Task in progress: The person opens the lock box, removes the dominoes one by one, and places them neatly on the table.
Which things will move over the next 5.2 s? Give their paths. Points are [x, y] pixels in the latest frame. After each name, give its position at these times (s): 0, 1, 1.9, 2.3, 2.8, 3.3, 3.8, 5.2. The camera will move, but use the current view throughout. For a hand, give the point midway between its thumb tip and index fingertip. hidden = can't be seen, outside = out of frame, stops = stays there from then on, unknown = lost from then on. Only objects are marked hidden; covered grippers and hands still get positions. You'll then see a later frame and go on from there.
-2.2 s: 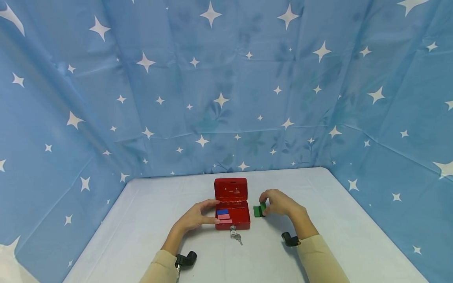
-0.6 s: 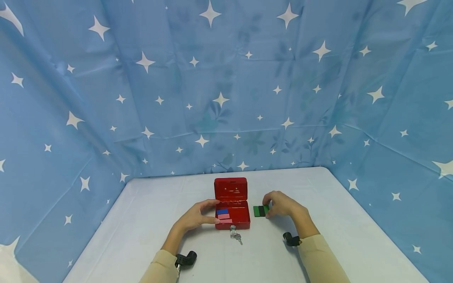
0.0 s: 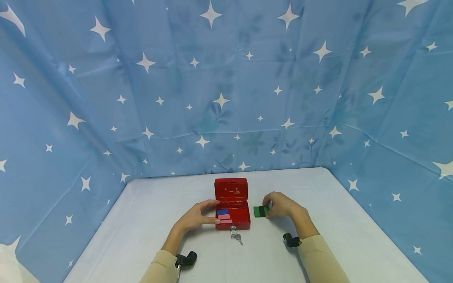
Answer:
right hand: [268, 213] [267, 212] [257, 202] [254, 199] [249, 197] [241, 198] [232, 198] [226, 210]

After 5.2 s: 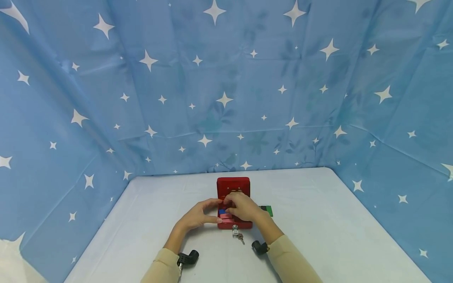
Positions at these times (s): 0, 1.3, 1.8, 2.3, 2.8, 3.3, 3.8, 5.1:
blue domino: [223, 211] [229, 212] [231, 212] [233, 212] [233, 212] [236, 209] [240, 206] [248, 204]
right hand: [228, 209] [232, 216] [231, 215] [233, 218] [234, 216] [236, 211] [241, 209] [249, 207]

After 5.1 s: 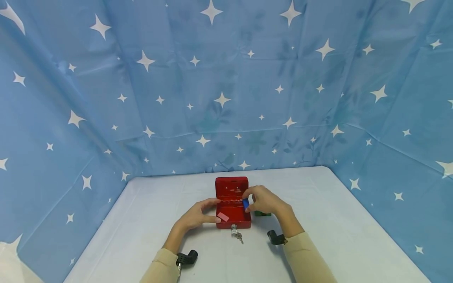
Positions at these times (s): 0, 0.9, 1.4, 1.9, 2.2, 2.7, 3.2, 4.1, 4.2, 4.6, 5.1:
blue domino: [246, 204] [255, 203] [261, 202] [266, 204] [267, 205] [270, 206] [272, 207] stops
right hand: [247, 207] [257, 205] [263, 205] [268, 206] [270, 207] [272, 209] [275, 210] stops

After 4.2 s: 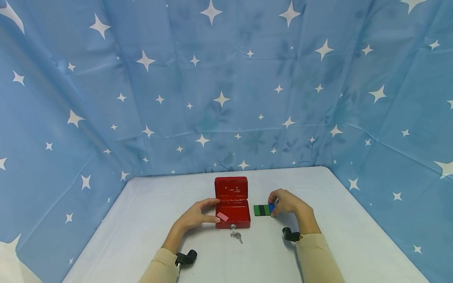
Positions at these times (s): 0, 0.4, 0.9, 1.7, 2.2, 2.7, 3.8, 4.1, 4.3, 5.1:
right hand: [274, 211] [274, 211] [274, 212] [266, 203] [252, 198] [246, 200] [235, 209] [233, 211] [231, 213] [228, 219]

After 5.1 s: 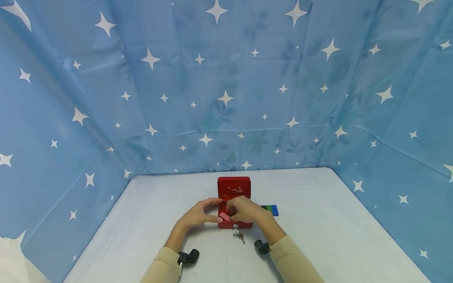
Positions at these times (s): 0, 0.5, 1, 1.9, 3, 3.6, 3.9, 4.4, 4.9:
right hand: [231, 219] [231, 220] [232, 218] [235, 218] [238, 217] stops

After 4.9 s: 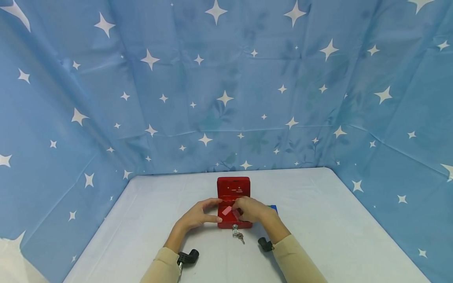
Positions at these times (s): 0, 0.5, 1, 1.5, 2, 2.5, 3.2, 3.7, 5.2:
pink domino: [236, 214] [236, 210] [239, 208] [243, 205] [248, 204] [249, 203] [256, 201] [261, 200] [271, 202]
right hand: [239, 219] [238, 215] [240, 211] [243, 209] [248, 207] [249, 206] [256, 202] [262, 202] [273, 205]

